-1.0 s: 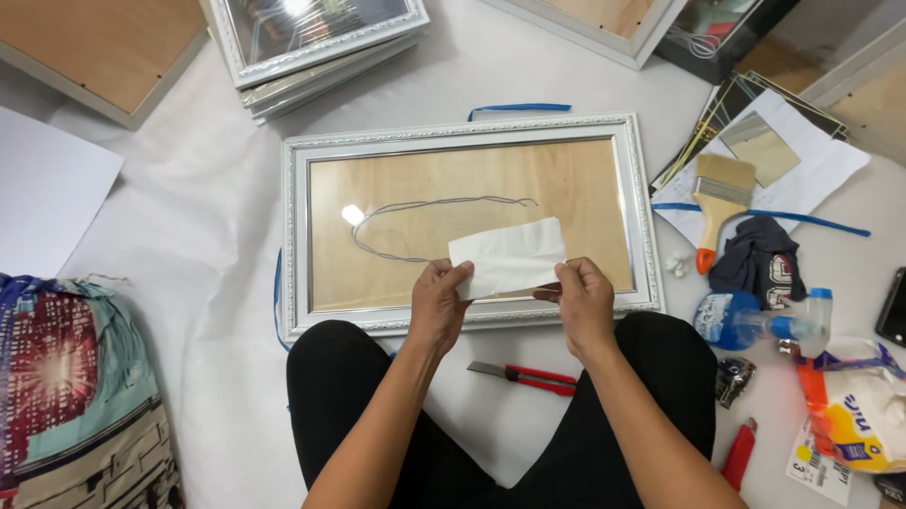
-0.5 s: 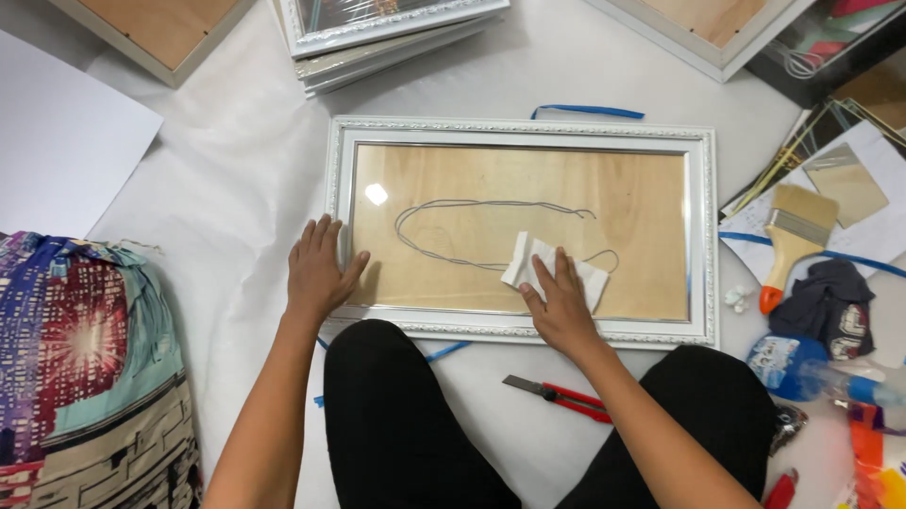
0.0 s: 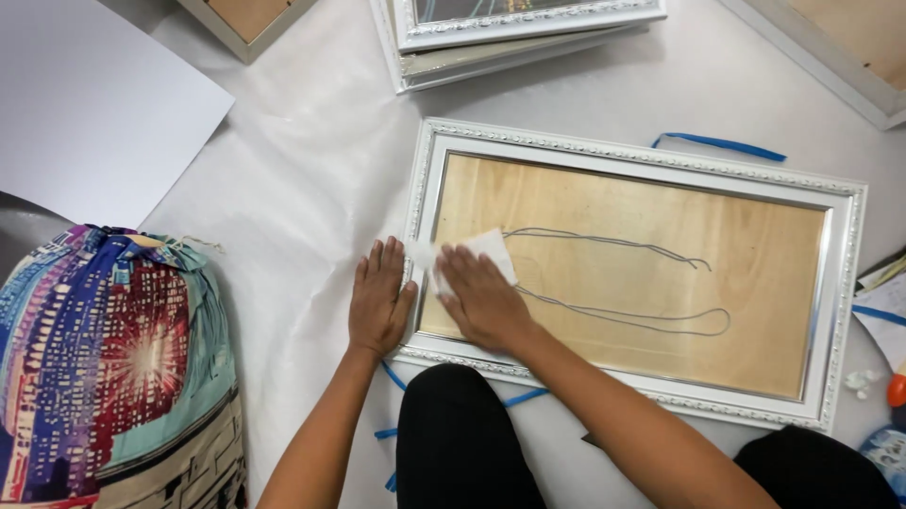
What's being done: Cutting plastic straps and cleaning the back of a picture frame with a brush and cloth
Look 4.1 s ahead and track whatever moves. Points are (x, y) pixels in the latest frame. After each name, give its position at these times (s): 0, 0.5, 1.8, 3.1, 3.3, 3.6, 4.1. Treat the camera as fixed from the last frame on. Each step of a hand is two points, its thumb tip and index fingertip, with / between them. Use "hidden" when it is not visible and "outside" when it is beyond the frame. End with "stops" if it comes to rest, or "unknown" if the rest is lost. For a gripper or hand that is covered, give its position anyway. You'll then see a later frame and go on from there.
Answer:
white wiping cloth: (470, 263) (453, 281) (565, 292) (803, 238) (705, 223) (485, 193) (727, 200)
right hand: (443, 295)/(440, 257) (422, 309)/(424, 274) (556, 327)/(565, 287) (750, 241)/(793, 230) (633, 209)/(684, 208) (430, 216)/(462, 191) (692, 224)/(728, 193)

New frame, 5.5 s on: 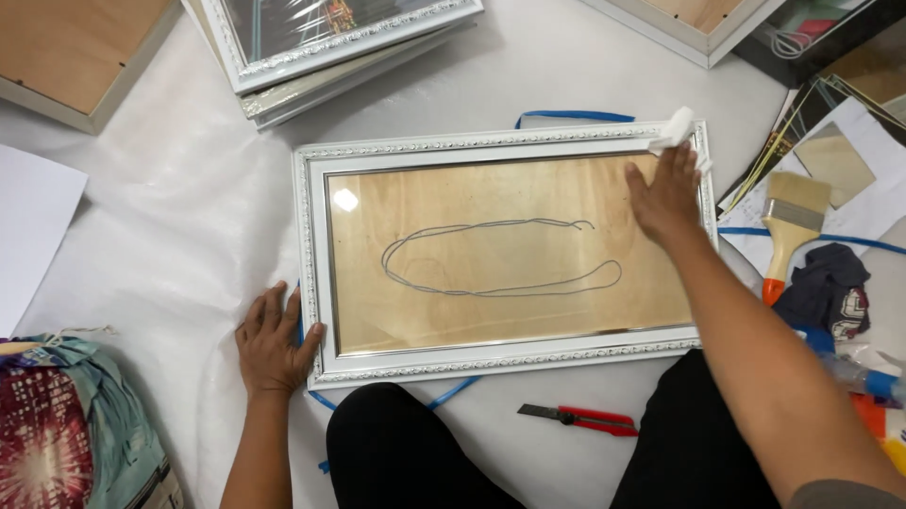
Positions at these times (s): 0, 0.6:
white wiping cloth: (679, 144) (471, 265)
right hand: (621, 170)/(668, 148) (479, 319)/(480, 265)

